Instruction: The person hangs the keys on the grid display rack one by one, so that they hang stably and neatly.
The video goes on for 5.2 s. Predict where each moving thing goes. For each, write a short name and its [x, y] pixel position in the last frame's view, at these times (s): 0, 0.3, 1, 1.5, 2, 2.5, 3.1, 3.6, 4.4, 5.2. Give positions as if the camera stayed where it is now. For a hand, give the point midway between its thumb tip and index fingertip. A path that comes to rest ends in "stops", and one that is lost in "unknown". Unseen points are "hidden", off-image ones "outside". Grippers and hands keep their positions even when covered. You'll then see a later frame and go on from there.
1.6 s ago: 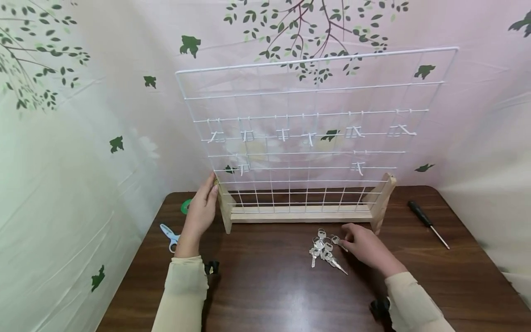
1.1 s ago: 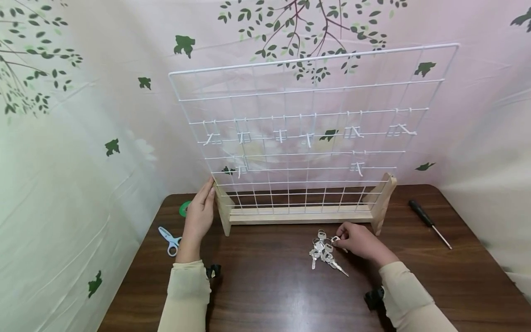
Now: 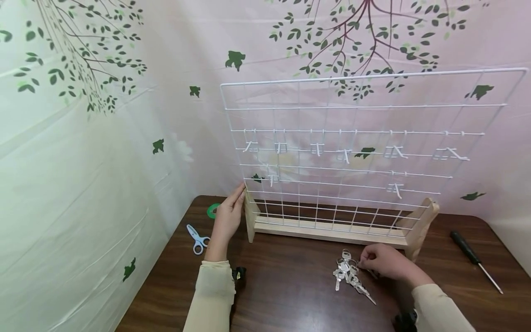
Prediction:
silver key with ring: [363, 267] [356, 257] [278, 220] [246, 186] [238, 172] [243, 169] [248, 164] stops
right hand: [368, 270] [356, 256] [278, 215] [247, 177] [239, 161] [243, 158] [257, 158] [298, 171] [358, 234] [352, 261]

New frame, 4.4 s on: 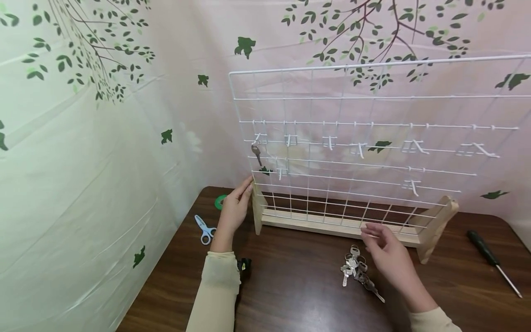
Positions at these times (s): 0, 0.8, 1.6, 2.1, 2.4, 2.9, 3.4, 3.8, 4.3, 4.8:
silver key with ring: [354, 254] [352, 256] [353, 255] [354, 258] [352, 257] [332, 232] [306, 213] [284, 203] [279, 195] [281, 193]
right hand: [369, 231] [362, 258] [364, 257] [363, 257] [361, 253] [337, 226] [309, 205] [287, 195] [281, 187] [282, 186]

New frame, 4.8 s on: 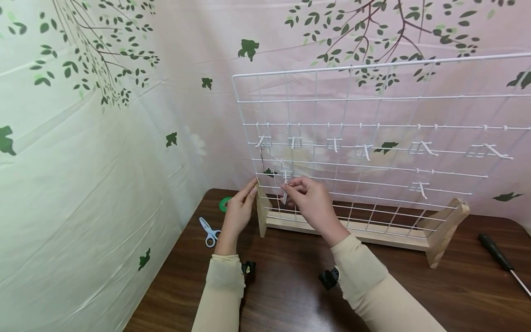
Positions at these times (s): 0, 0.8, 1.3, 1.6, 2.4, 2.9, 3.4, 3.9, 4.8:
silver key with ring: [368, 275] [368, 275] [368, 275] [368, 275] [366, 277] [366, 278] [364, 278] [353, 253] [286, 178]
right hand: [287, 188] [309, 187] [365, 214] [378, 252] [371, 279] [375, 278] [370, 274] [357, 247] [291, 172]

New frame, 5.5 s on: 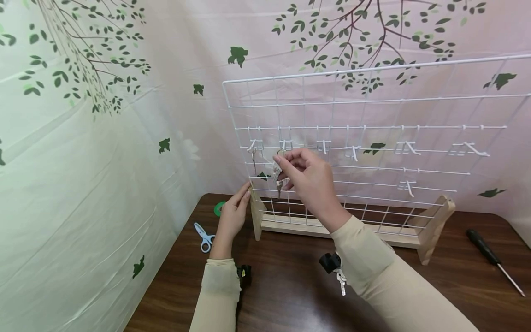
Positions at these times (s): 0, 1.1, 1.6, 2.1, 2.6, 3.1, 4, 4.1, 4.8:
silver key with ring: [277, 169] [287, 157] stops
right hand: [281, 161] [291, 168] [323, 200] [352, 247] [354, 277] [352, 277] [353, 277] [353, 277] [344, 272]

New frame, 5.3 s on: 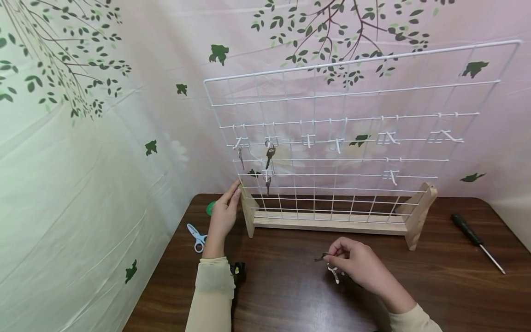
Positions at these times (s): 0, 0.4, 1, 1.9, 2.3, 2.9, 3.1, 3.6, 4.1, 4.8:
silver key with ring: [323, 257] [321, 253] [316, 244] [299, 179] [296, 165] [297, 160] [295, 159] [298, 161] [306, 155] [309, 153]
right hand: [332, 261] [327, 254] [322, 242] [307, 166] [305, 151] [308, 143] [308, 141] [308, 143] [310, 151] [313, 157]

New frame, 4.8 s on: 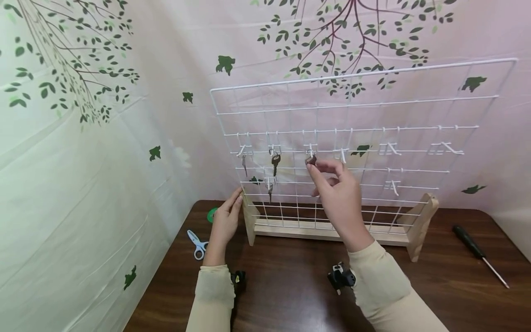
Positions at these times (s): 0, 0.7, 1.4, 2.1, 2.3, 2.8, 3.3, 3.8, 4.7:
silver key with ring: [340, 271] [340, 271] [340, 271] [341, 275] [341, 274] [339, 272] [336, 263] [327, 240] [336, 191]
right hand: [316, 165] [343, 221] [346, 269] [346, 273] [347, 274] [348, 272] [339, 258] [329, 236] [342, 184]

